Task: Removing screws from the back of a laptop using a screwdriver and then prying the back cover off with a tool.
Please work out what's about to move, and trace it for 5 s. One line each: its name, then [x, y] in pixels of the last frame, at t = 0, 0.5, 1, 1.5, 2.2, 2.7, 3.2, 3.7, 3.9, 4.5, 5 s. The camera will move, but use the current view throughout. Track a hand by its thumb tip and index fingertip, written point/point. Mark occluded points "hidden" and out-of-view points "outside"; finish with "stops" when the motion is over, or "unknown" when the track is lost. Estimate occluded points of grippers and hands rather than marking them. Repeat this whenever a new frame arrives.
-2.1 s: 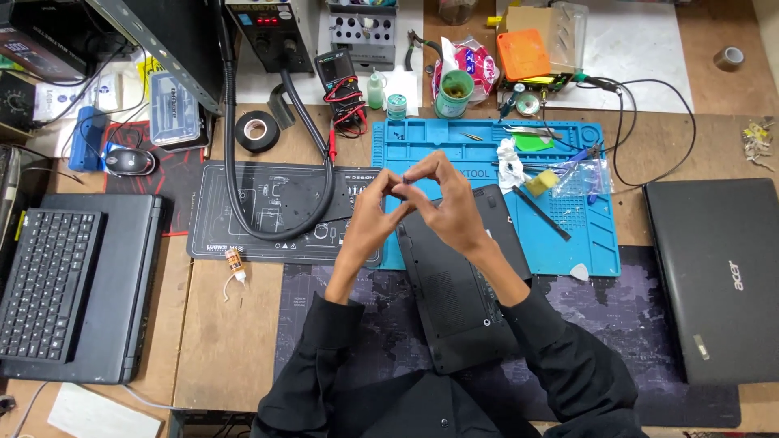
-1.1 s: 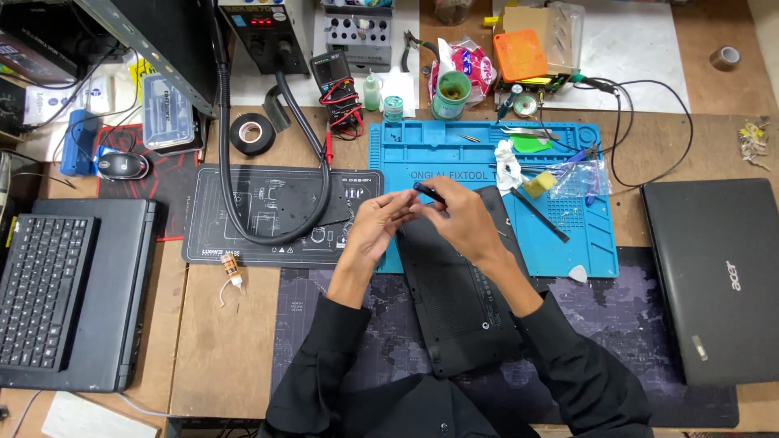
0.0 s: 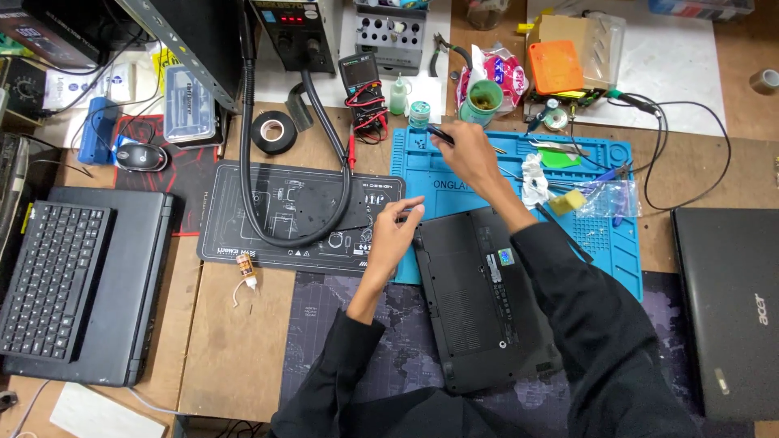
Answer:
small black laptop: [484, 299] [490, 298] [487, 298] [495, 303] [502, 271] [497, 277] [495, 281] stops
screwdriver with black and blue handle: [443, 136] [545, 242] [550, 274] [557, 270] [606, 304] [600, 306] [605, 312] stops
black laptop cover panel with silver lining: [456, 296] [460, 290] [457, 290] [463, 293] [467, 266] [462, 271] [459, 274] stops
left hand: [420, 206]/[423, 195] [422, 261]/[412, 244] [429, 275]/[411, 255] [473, 309]/[431, 246] [453, 291]/[444, 238] [446, 287]/[437, 243] [439, 286]/[432, 242] [440, 289]/[433, 244] [442, 292]/[432, 242] [437, 300]/[426, 247] [436, 294]/[426, 246]
right hand: [436, 142]/[437, 143] [524, 249]/[538, 231] [529, 271]/[547, 269] [534, 261]/[552, 268] [568, 289]/[571, 287] [563, 292]/[567, 287] [564, 297]/[568, 292] [565, 301]/[572, 298] [564, 302]/[574, 299] [566, 306]/[573, 303] [563, 301]/[569, 296]

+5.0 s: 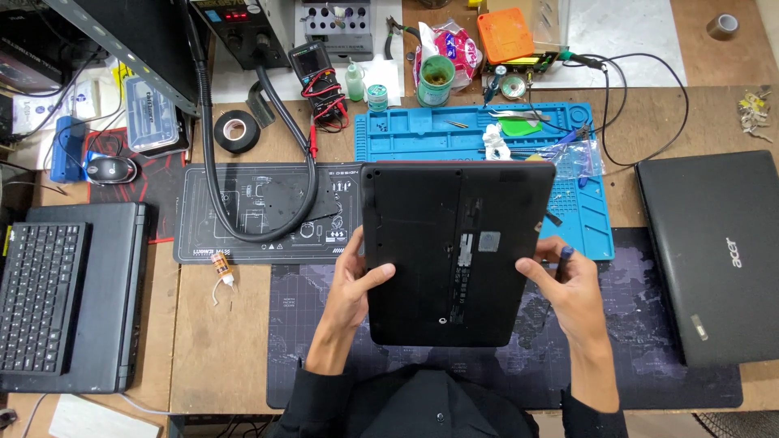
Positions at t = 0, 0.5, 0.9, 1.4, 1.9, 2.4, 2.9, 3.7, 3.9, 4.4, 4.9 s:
small black laptop: [452, 252] [445, 258] [448, 259] [445, 257] [444, 257] [441, 239] [406, 159] [404, 163] [412, 166] [447, 215] [455, 242]
screwdriver with black and blue handle: [561, 266] [576, 202] [510, 201] [509, 224] [495, 249] [491, 248] [515, 292] [497, 271] [483, 292] [542, 266] [581, 212]
black laptop cover panel with silver lining: [419, 248] [420, 245] [424, 247] [421, 245] [420, 245] [418, 228] [372, 156] [371, 160] [377, 161] [423, 201] [450, 219]
left hand: [394, 265]/[381, 220] [402, 256]/[390, 223] [405, 260]/[393, 222] [380, 242]/[385, 223] [374, 239]/[384, 224] [376, 222]/[384, 205] [324, 170]/[331, 150] [326, 172]/[332, 153] [335, 173]/[340, 156] [388, 180]/[400, 169] [437, 189]/[452, 175]
right hand: [518, 259]/[525, 253] [568, 202]/[565, 186] [515, 203]/[517, 204] [492, 218]/[501, 216] [490, 245]/[492, 244] [486, 249]/[493, 250] [518, 299]/[532, 300] [499, 277]/[511, 277] [484, 297]/[488, 296] [521, 272]/[514, 262] [536, 210]/[560, 192]

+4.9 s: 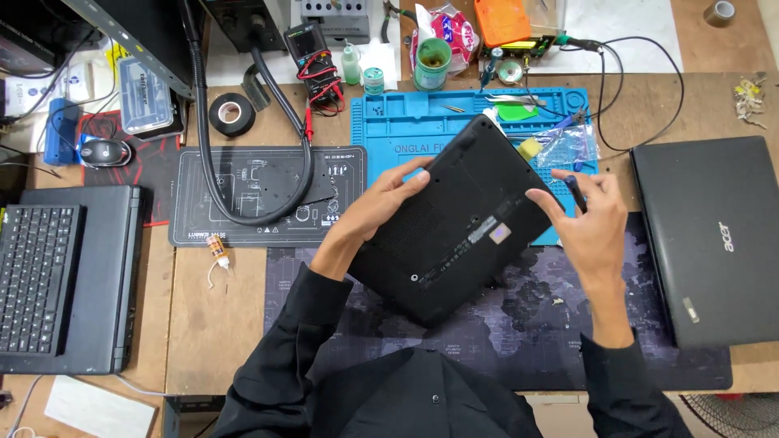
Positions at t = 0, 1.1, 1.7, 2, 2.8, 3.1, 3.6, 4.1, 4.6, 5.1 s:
small black laptop: [450, 221] [447, 245] stops
screwdriver with black and blue handle: [576, 193] [547, 239] [483, 175] [440, 156] [410, 146] [418, 148] [411, 144] [391, 143] [342, 157] [301, 175]
black laptop cover panel with silver lining: [446, 198] [464, 221] [456, 218] stops
left hand: [432, 169]/[448, 156] [393, 183]/[386, 167] [387, 171]/[384, 157] [390, 147]/[396, 130] [414, 151]/[428, 130] [431, 162]/[417, 125] [421, 157]/[421, 156] [403, 147]/[398, 150] [335, 154]/[332, 150] [302, 172]/[299, 169]
right hand: [531, 192]/[555, 174] [517, 241]/[537, 256] [485, 181]/[483, 166] [440, 158]/[465, 136] [406, 137]/[417, 129] [416, 144]/[431, 132] [415, 139]/[413, 128] [405, 153]/[415, 118] [411, 156]/[408, 152] [379, 105]/[379, 110]

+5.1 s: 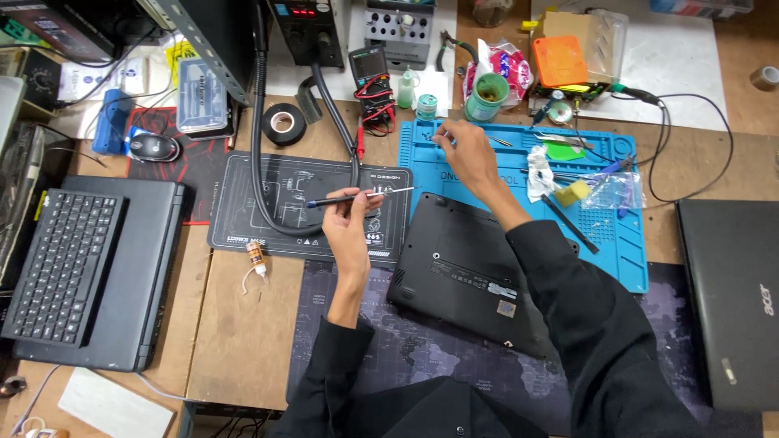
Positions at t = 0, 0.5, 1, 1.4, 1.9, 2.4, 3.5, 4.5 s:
screwdriver with black and blue handle: [359, 197] [377, 193] [494, 186] [484, 184] [489, 191] stops
flat black pry tool: [570, 224] [570, 224] [570, 224] [570, 224] [573, 228] [612, 222] [548, 205] [554, 191]
left hand: [361, 194]/[358, 191] [387, 191]/[390, 186] [497, 208]/[502, 204] [520, 234]/[518, 228] [543, 243]/[541, 235] [533, 248]/[545, 236] [536, 249]/[544, 235] [542, 251]/[538, 235]
right hand: [436, 134]/[436, 139] [426, 165]/[421, 158] [525, 197]/[521, 199] [518, 196]/[518, 192] [599, 248]/[598, 241] [640, 211]/[644, 202] [555, 199]/[558, 184] [561, 187]/[560, 169]

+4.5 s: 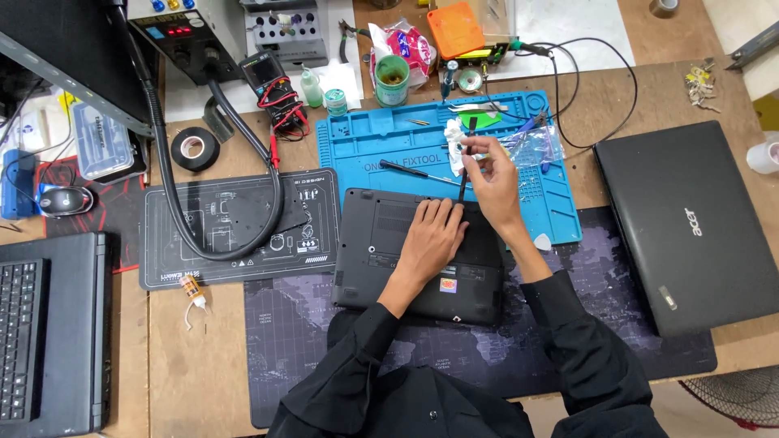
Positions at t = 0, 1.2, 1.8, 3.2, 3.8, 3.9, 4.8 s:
flat black pry tool: [466, 161] [445, 171] [432, 170] [454, 182] [438, 206] [438, 188] [255, 236]
black laptop cover panel with silver lining: [436, 232] [436, 232] [436, 232] [432, 232] [387, 226] [371, 234] [222, 242]
left hand: [466, 222]/[459, 208] [431, 241]/[435, 219] [391, 241]/[383, 208] [393, 240]/[375, 203] [297, 234]/[344, 213] [311, 231]/[331, 210] [212, 274]/[201, 255]
right hand: [467, 157]/[462, 138] [438, 170]/[444, 162] [421, 176]/[422, 168] [437, 208]/[460, 209] [420, 213]/[417, 218] [410, 228]/[406, 237] [247, 257]/[247, 252]

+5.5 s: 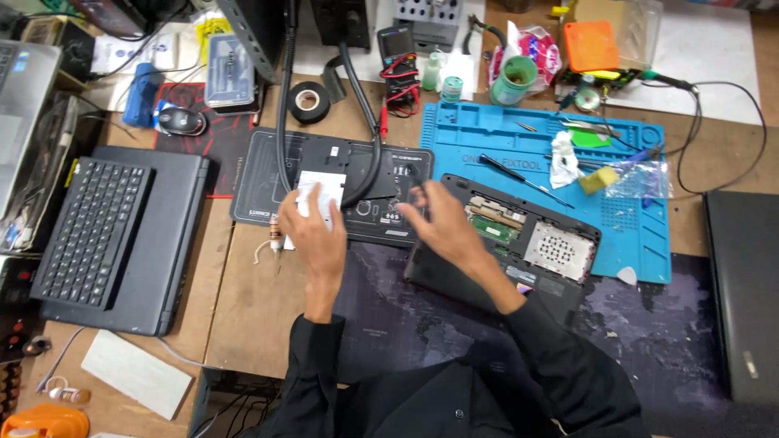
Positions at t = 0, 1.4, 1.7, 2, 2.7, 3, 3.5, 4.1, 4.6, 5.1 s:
small black laptop: [503, 251] [531, 244] [541, 236] [533, 233] [511, 266] [509, 269] stops
screwdriver with black and blue handle: [522, 180] [522, 180] [522, 180] [522, 180] [522, 180] [522, 180] [524, 177] [522, 144] [511, 176] [489, 179]
flat black pry tool: [421, 201] [641, 178] [665, 176] [648, 173] [573, 198] [574, 205] [578, 220] [583, 238] stops
left hand: [332, 204]/[318, 187] [431, 197]/[457, 208] [442, 192]/[467, 202] [447, 192]/[467, 196] [463, 197]/[459, 191] [461, 196]/[460, 191] [438, 180]/[447, 178] [428, 175]/[437, 174] [434, 180]/[441, 176] [472, 184]/[491, 173]
right hand: [399, 209]/[421, 209] [556, 213]/[604, 206] [572, 207]/[629, 209] [559, 198]/[611, 202] [559, 208]/[565, 237] [557, 219]/[566, 239] [548, 185]/[547, 176] [528, 154]/[520, 139] [505, 178]/[536, 159] [470, 180]/[497, 167]

